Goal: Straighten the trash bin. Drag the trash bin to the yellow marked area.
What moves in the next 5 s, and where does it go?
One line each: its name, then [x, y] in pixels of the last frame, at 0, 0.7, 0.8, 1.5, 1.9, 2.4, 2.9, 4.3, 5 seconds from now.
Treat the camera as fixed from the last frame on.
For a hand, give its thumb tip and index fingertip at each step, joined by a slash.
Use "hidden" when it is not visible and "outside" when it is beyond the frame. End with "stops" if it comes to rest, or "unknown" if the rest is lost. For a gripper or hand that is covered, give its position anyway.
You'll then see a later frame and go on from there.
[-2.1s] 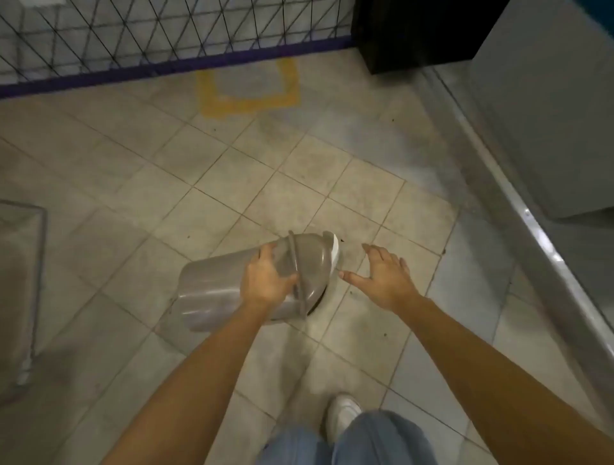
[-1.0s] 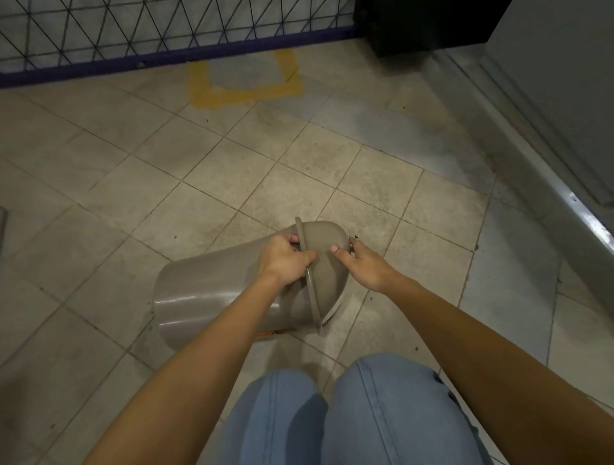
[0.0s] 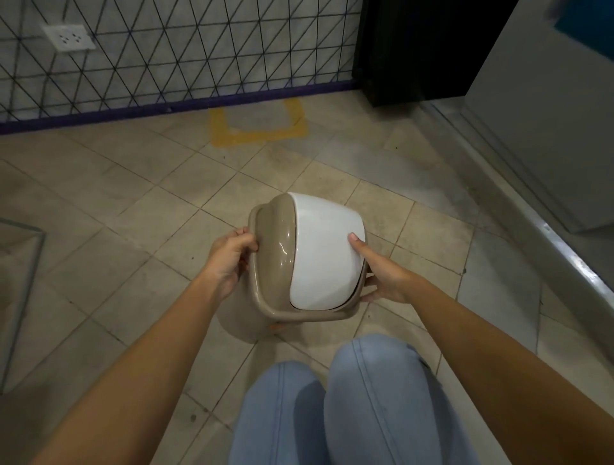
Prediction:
beige trash bin with white swing lid: [296, 262] [309, 262] [310, 264] [311, 264] [312, 260] [307, 240] [301, 213] [284, 147] [292, 137]
left hand: [254, 250]/[255, 241] [252, 259]/[257, 249] [253, 260]/[257, 249] [259, 285]/[260, 253] [296, 317]/[263, 254] [289, 291]/[257, 238] [286, 258]/[256, 215] [276, 181]/[243, 148] [279, 168]/[256, 137]
right hand: [348, 235]/[343, 253] [343, 248]/[360, 235] [342, 254]/[360, 238] [349, 315]/[361, 248] [348, 306]/[360, 230] [338, 285]/[355, 217] [333, 250]/[347, 193] [309, 176]/[321, 136] [314, 165]/[324, 129]

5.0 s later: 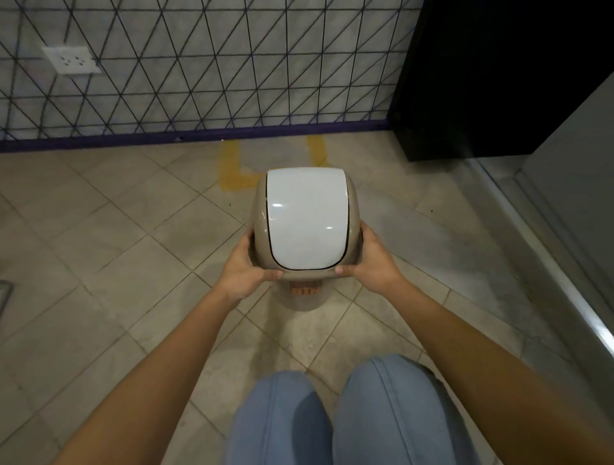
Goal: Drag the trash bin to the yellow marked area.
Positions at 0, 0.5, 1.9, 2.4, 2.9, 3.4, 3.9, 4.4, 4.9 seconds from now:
beige trash bin with white swing lid: [306, 231] [300, 206] [277, 147] [275, 131] [274, 124] [272, 125] [270, 117] [270, 110] [270, 98]
left hand: [284, 276]/[260, 224] [281, 248]/[258, 203] [264, 179]/[237, 142] [268, 160]/[227, 117] [263, 158]/[236, 113] [259, 162]/[228, 127] [260, 146]/[229, 125] [261, 138]/[229, 119] [263, 123]/[239, 106]
right hand: [330, 273]/[349, 220] [325, 242]/[343, 197] [303, 173]/[316, 138] [297, 168]/[311, 110] [296, 156]/[307, 104] [288, 152]/[307, 116] [287, 142]/[304, 110] [287, 132]/[301, 99] [287, 118]/[303, 91]

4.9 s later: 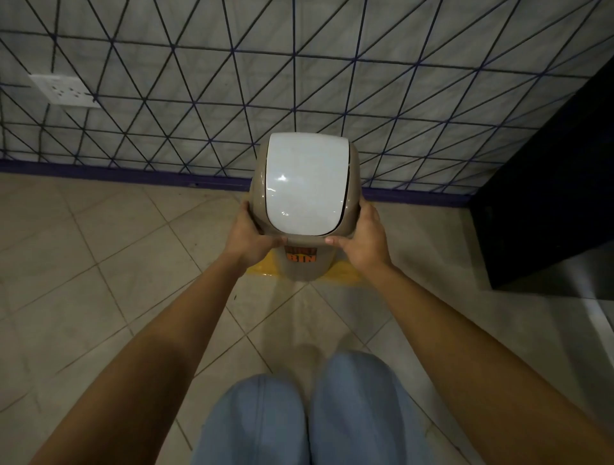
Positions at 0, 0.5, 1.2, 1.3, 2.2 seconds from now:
beige trash bin with white swing lid: [305, 201] [307, 180] [312, 165] stops
left hand: [287, 240]/[259, 201] [290, 219]/[263, 176] [296, 200]/[266, 160] [296, 200]/[267, 158] [293, 196]/[266, 160]
right hand: [323, 239]/[357, 194] [325, 216]/[357, 177] [330, 196]/[355, 157] [329, 196]/[355, 157] [330, 195]/[357, 163]

